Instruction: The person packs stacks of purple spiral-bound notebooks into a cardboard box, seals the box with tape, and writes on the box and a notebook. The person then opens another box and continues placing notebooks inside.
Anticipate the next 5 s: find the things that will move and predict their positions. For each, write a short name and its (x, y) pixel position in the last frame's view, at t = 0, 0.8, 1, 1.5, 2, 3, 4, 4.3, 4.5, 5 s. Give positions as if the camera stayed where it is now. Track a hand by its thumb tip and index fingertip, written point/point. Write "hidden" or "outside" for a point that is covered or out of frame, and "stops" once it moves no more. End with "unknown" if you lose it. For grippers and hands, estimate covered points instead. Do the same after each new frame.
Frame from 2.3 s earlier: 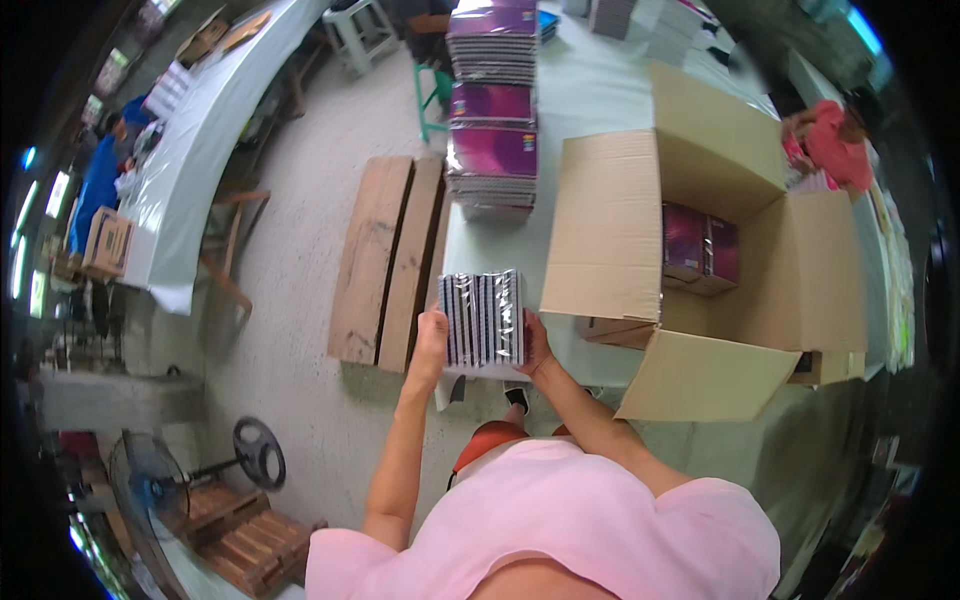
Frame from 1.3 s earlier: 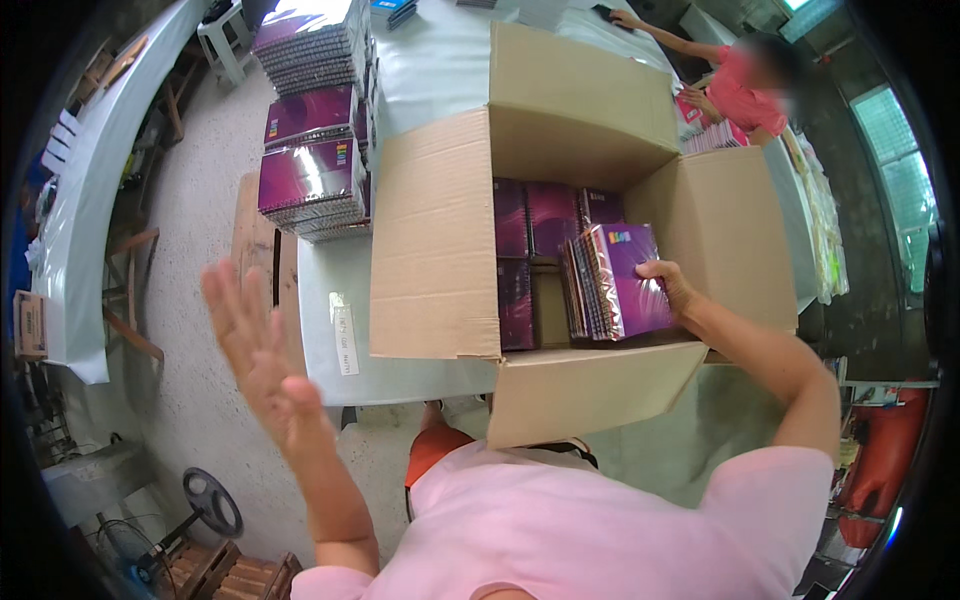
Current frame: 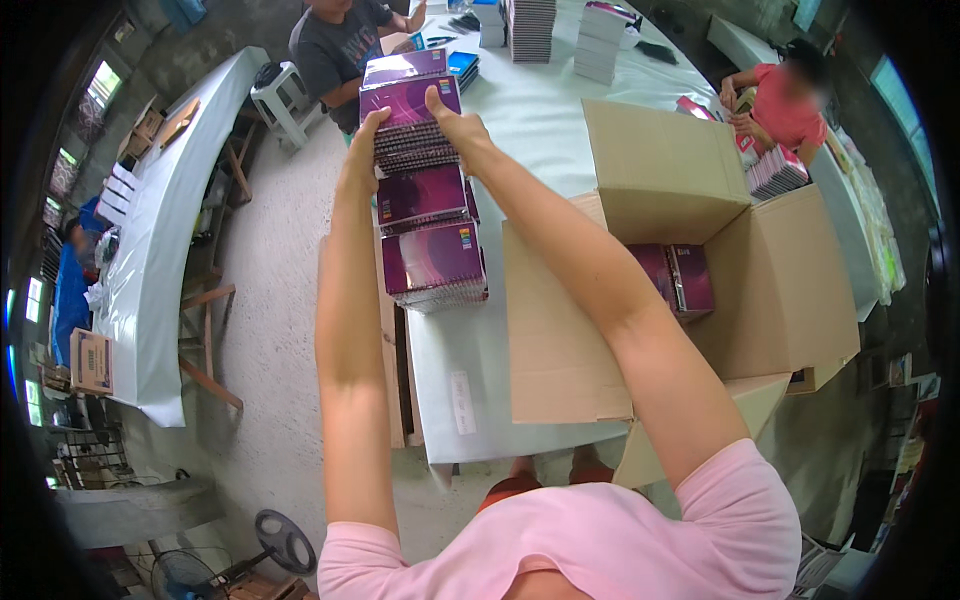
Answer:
wrapped pack of purple spiral notebooks: (410, 108) (735, 281) (750, 292) (701, 342) (686, 354) (707, 350) stops
wrapped pack of purple spiral notebooks: (414, 147) (642, 274) (650, 273) (568, 322) (580, 315) (620, 291) (620, 291) hidden hidden hidden
wrapped pack of purple spiral notebooks: (432, 256) (432, 256) (432, 256) (432, 256) (432, 256) (432, 256) (447, 343) (679, 293) (685, 251) (631, 285)
wrapped pack of purple spiral notebooks: (438, 291) (438, 291) (438, 291) (438, 291) (438, 291) (438, 291) (349, 352) (471, 335) (452, 309) (675, 259)
left hand: (390, 106)/(396, 116) (691, 258)/(671, 227) (685, 255)/(683, 243) (573, 332)/(591, 300) (578, 308)/(603, 283) (308, 300)/(288, 280) (252, 474)/(276, 293) (408, 399)/(379, 257) (366, 369)/(402, 330) (633, 297)/(595, 215)
right hand: (422, 98)/(448, 131) (773, 278)/(748, 202) (759, 307)/(738, 242) (691, 368)/(693, 309) (696, 373)/(678, 333) (642, 310)/(643, 271) (484, 318)/(416, 305) (724, 276)/(687, 254) (705, 231)/(689, 224) (711, 230)/(679, 219)

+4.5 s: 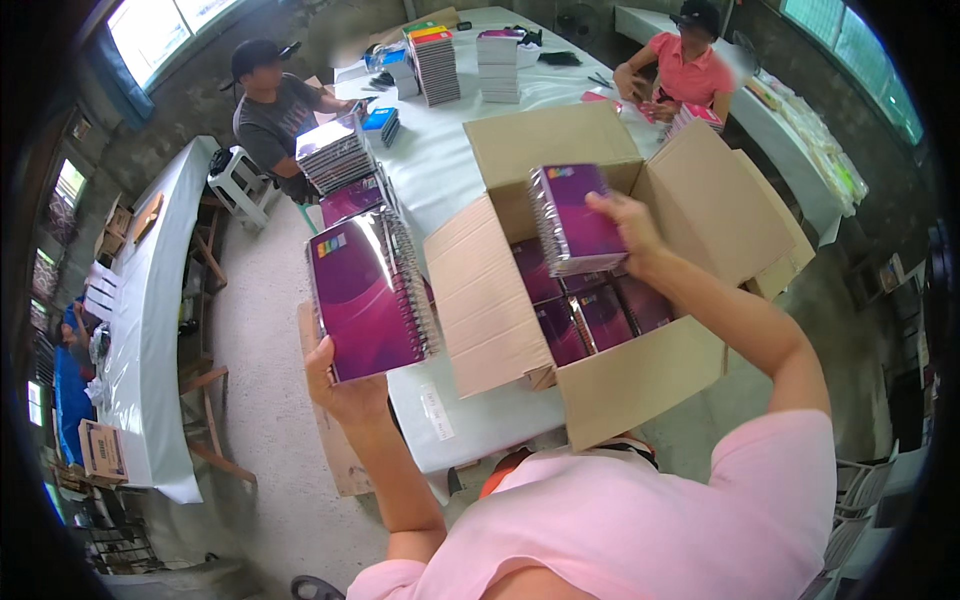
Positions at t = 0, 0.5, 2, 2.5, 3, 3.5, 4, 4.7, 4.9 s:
wrapped pack of purple spiral notebooks: (574, 217) (530, 258) (530, 258) (530, 258) (530, 258) (530, 258) (530, 258) hidden hidden
wrapped pack of purple spiral notebooks: (369, 294) (570, 226) (581, 239) stops
wrapped pack of purple spiral notebooks: hidden (412, 281) (437, 360) (376, 431) (577, 313) (562, 326) stops
wrapped pack of purple spiral notebooks: hidden (418, 299) (443, 382) (325, 462) (397, 371) (625, 272) (614, 310) stops
wrapped pack of purple spiral notebooks: hidden (359, 238) (359, 238) (359, 238) (359, 238) (359, 238) (359, 238) (349, 258) (418, 232)
wrapped pack of purple spiral notebooks: hidden (370, 262) (370, 262) (370, 262) (370, 262) (370, 262) (370, 262) (346, 280) (350, 226)
left hand: (316, 348)/(338, 316) (516, 260)/(465, 205) (427, 364)/(421, 359) (343, 478)/(279, 431) (336, 403)/(371, 355) (483, 295)/(413, 250) (319, 271)/(323, 280) (341, 285)/(316, 271) (439, 285)/(298, 290)
right hand: (590, 196)/(580, 196) (583, 190)/(565, 193) (442, 351)/(448, 348) (389, 402)/(366, 402) (562, 296)/(582, 314) (617, 251)/(608, 244) (563, 277)/(569, 262) (355, 236)/(372, 226) (443, 188)/(384, 210)

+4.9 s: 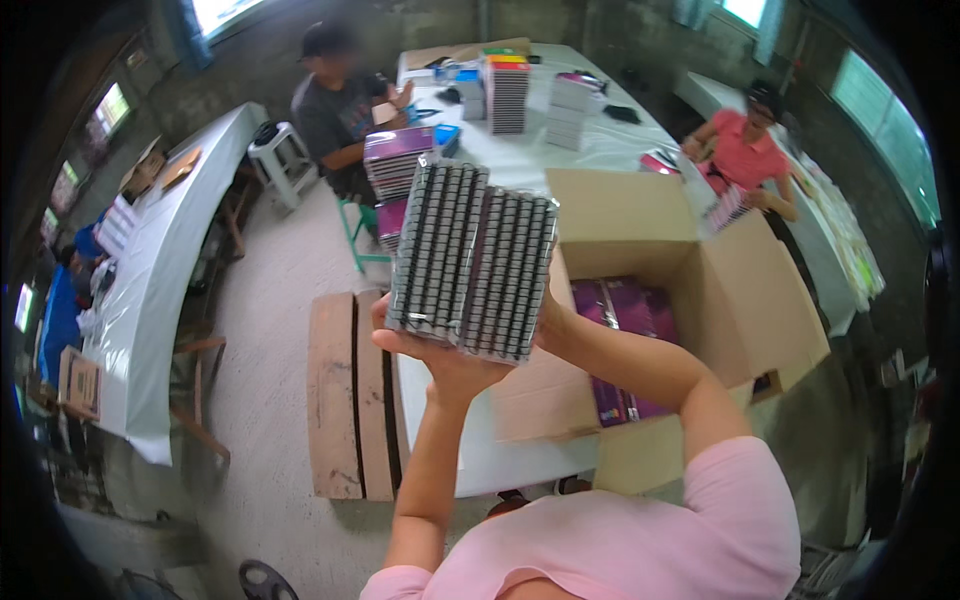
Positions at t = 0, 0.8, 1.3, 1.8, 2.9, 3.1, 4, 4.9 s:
wrapped pack of purple spiral notebooks: (507, 274) (661, 302) stops
wrapped pack of purple spiral notebooks: (437, 250) (610, 284) (638, 270) (621, 285) (679, 358) (685, 366) stops
wrapped pack of purple spiral notebooks: (399, 147) (399, 147) (399, 147) (399, 147) (399, 147) (399, 147) (589, 186) (688, 277)
wrapped pack of purple spiral notebooks: (394, 175) (394, 175) (394, 175) (394, 175) (394, 175) (394, 175) (516, 212) (606, 312)
left hand: (516, 332)/(375, 306) (618, 309)/(562, 232) (664, 301)/(599, 216) (662, 319)/(597, 242) (351, 195)/(348, 212) (346, 172)/(346, 190) (539, 200)/(479, 147) (626, 309)/(609, 260)
right hand: (535, 235)/(466, 241) (662, 333)/(653, 278) (662, 335)/(662, 289) (681, 263)/(656, 244) (481, 195)/(492, 195) (444, 149)/(462, 178) (617, 136)/(581, 145) (705, 257)/(696, 219)

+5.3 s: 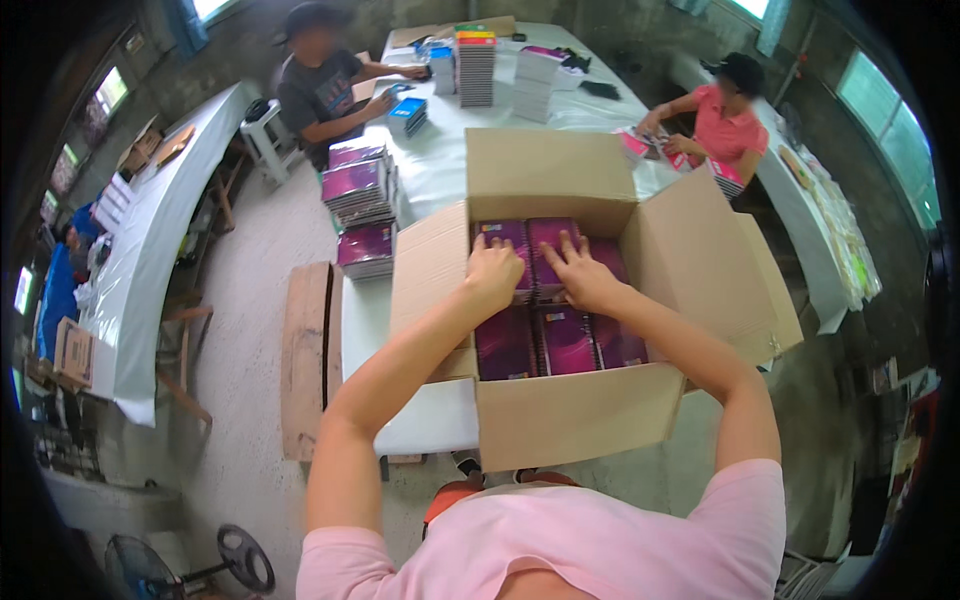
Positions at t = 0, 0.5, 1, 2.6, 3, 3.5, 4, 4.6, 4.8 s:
wrapped pack of purple spiral notebooks: (366, 244) (348, 254) (400, 271) (548, 294) (535, 318) (520, 344) stops
wrapped pack of purple spiral notebooks: (369, 267) (354, 277) (398, 299) (264, 378) (512, 308) (584, 336) stops
wrapped pack of purple spiral notebooks: (353, 181) (353, 181) (353, 181) (353, 181) (353, 181) (353, 181) (349, 183) (408, 143) (418, 191)
wrapped pack of purple spiral notebooks: (360, 207) (360, 207) (360, 207) (360, 207) (360, 207) (360, 207) (360, 210) (369, 162) (375, 196)
left hand: (508, 296)/(505, 255) (316, 248)/(313, 252) (387, 268)/(367, 261) (216, 400)/(240, 368) (470, 348)/(425, 269) (338, 259)/(310, 242) (333, 182)/(341, 189) (292, 169)/(333, 157) (342, 219)/(353, 177)
right hand: (551, 305)/(542, 243) (505, 307)/(503, 239) (528, 269)/(536, 217) (546, 294)/(572, 286) (555, 294)/(555, 264) (588, 348)/(615, 324) (371, 152)/(406, 167) (429, 124)/(413, 132) (463, 173)/(438, 178)

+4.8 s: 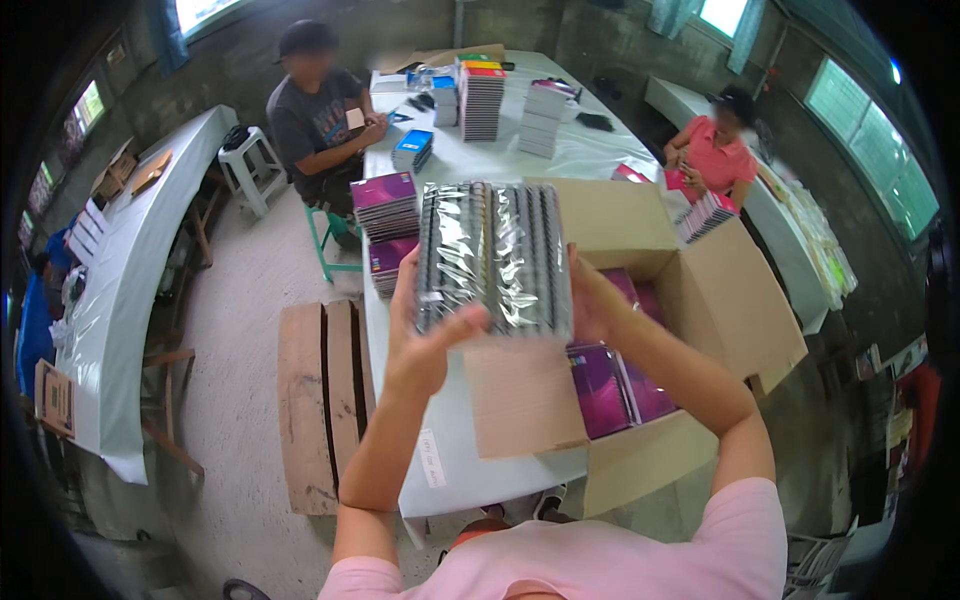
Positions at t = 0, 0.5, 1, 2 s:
wrapped pack of purple spiral notebooks: (530, 261) (708, 296) (643, 296) (710, 308)
wrapped pack of purple spiral notebooks: (454, 259) (602, 340) (647, 318) (720, 340)
left hand: (480, 306)/(448, 241) (599, 353)/(520, 287) (637, 327)/(563, 268) (697, 344)/(684, 302)
right hand: (573, 242)/(518, 238) (733, 285)/(739, 241) (655, 336)/(663, 278) (736, 330)/(737, 285)

